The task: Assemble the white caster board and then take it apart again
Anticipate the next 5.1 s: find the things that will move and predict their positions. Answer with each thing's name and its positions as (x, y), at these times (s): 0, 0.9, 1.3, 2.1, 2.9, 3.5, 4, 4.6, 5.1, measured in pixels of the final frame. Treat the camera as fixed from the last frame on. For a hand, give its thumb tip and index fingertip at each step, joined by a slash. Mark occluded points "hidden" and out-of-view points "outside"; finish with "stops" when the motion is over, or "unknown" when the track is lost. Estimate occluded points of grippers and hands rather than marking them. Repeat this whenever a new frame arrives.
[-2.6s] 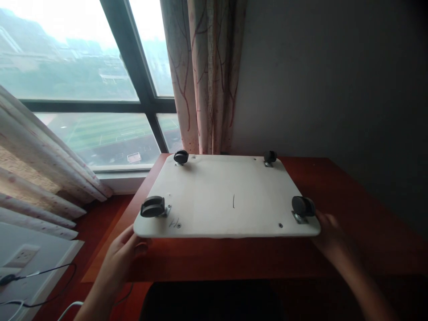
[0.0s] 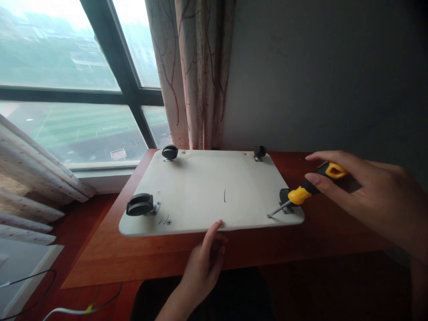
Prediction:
yellow and black screwdriver: (311, 187) (310, 188) (306, 184) (304, 182) (302, 181) (303, 181) (309, 184) stops
dark screw: (270, 216) (267, 214) (263, 210) stops
left hand: (221, 249)/(220, 223) (223, 239)/(216, 216) (224, 233)/(217, 211) (222, 243)/(225, 216) (224, 244)/(226, 215) (271, 227)/(266, 205) (277, 224)/(267, 206) (275, 224)/(267, 207) (266, 223)/(265, 206)
right hand: (310, 178)/(308, 161) (310, 183)/(302, 160) (307, 179)/(299, 152) (308, 169)/(302, 159) (303, 169)/(302, 157) (303, 174)/(298, 161) (308, 174)/(302, 165) (312, 172)/(304, 158) (313, 169)/(303, 159)

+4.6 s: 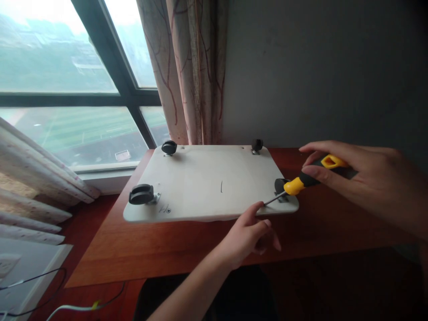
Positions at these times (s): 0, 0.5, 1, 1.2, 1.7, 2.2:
left hand: (273, 221)/(266, 204) (264, 220)/(264, 203) (263, 221)/(264, 203) (262, 221)/(263, 204) (262, 221)/(263, 204) (266, 222)/(263, 204)

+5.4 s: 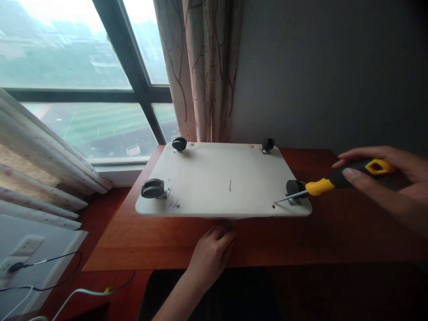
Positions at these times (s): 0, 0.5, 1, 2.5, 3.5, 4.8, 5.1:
yellow and black screwdriver: hidden hidden (327, 170) (273, 121) (265, 116) stops
left hand: (229, 241)/(236, 235) (229, 219)/(232, 226) (232, 221)/(234, 219) (216, 223)/(218, 204) stops

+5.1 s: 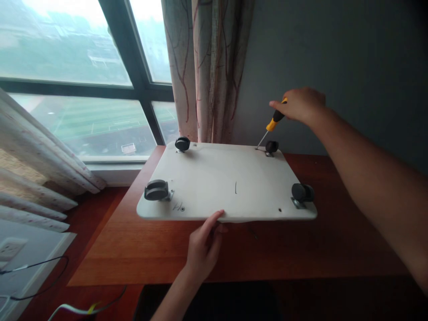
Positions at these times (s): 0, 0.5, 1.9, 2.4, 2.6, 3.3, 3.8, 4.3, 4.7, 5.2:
yellow and black screwdriver: (274, 120) (273, 120) (273, 119) (273, 119) (275, 119) (272, 119) (273, 119) (273, 118) (279, 114) (293, 126)
left hand: (219, 231)/(222, 212) (219, 230)/(222, 213) (218, 231)/(222, 213) (218, 231)/(222, 213) (218, 231)/(222, 213) (219, 231)/(222, 213) (218, 231)/(223, 213) (219, 231)/(222, 213) (224, 234)/(229, 216) (254, 164)/(256, 160)
right hand: (271, 105)/(282, 109) (271, 107)/(279, 108) (273, 109)/(273, 104) (273, 111)/(270, 104) (272, 106)/(275, 107) (273, 113)/(269, 99) (273, 109)/(273, 99) (272, 111)/(274, 96) (281, 107)/(282, 92) (296, 114)/(298, 106)

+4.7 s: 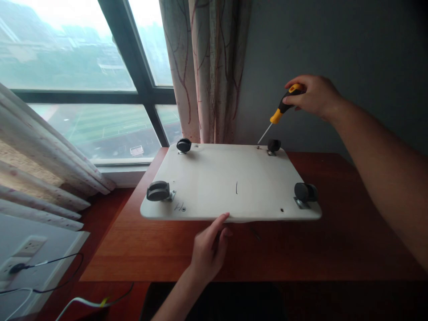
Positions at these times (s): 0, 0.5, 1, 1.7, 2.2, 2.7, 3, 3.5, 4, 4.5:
yellow and black screwdriver: (280, 111) (295, 124) (302, 128) (304, 134) (344, 200) (328, 220) (321, 224) (249, 236) (126, 192) (133, 184)
dark screw: (258, 147) (258, 147) (263, 154) (276, 176) (259, 205) (247, 226) (242, 234) (244, 236) (246, 239) (246, 239)
left hand: (225, 234)/(230, 216) (255, 164)/(258, 160) (258, 147)/(260, 148) (275, 178)/(281, 174) (232, 248)/(238, 250) (240, 244)/(245, 246) (241, 244)/(246, 245) (252, 265)/(247, 235) (143, 196)/(137, 185) (150, 189)/(141, 177)
right hand: (281, 104)/(283, 89) (297, 112)/(300, 102) (305, 118)/(307, 108) (309, 119)/(314, 109) (366, 185)/(362, 173) (348, 210)/(345, 198) (338, 215)/(334, 201) (248, 239)/(245, 213) (339, 210)/(336, 205) (325, 215)/(318, 208)

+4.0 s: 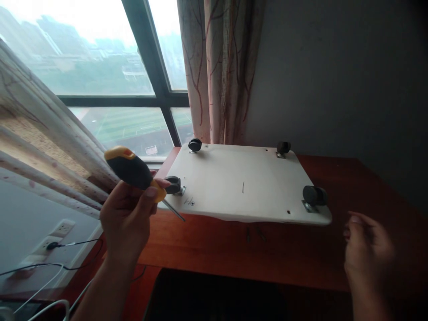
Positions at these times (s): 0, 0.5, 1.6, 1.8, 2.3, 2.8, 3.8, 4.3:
yellow and black screwdriver: (146, 181) (151, 175) (162, 171) (165, 171) (170, 167) (172, 169) (172, 172) (180, 172)
left hand: (159, 185)/(154, 177) (165, 180)/(158, 170) (176, 175)/(170, 164) (179, 175)/(174, 163) (174, 168)/(172, 149) (155, 150)/(165, 136) (183, 154)/(166, 143) (169, 153)/(177, 143)
right hand: (351, 216)/(348, 211) (336, 221)/(329, 213) (335, 222)/(329, 213) (335, 222)/(330, 211) (331, 223)/(329, 210) stops

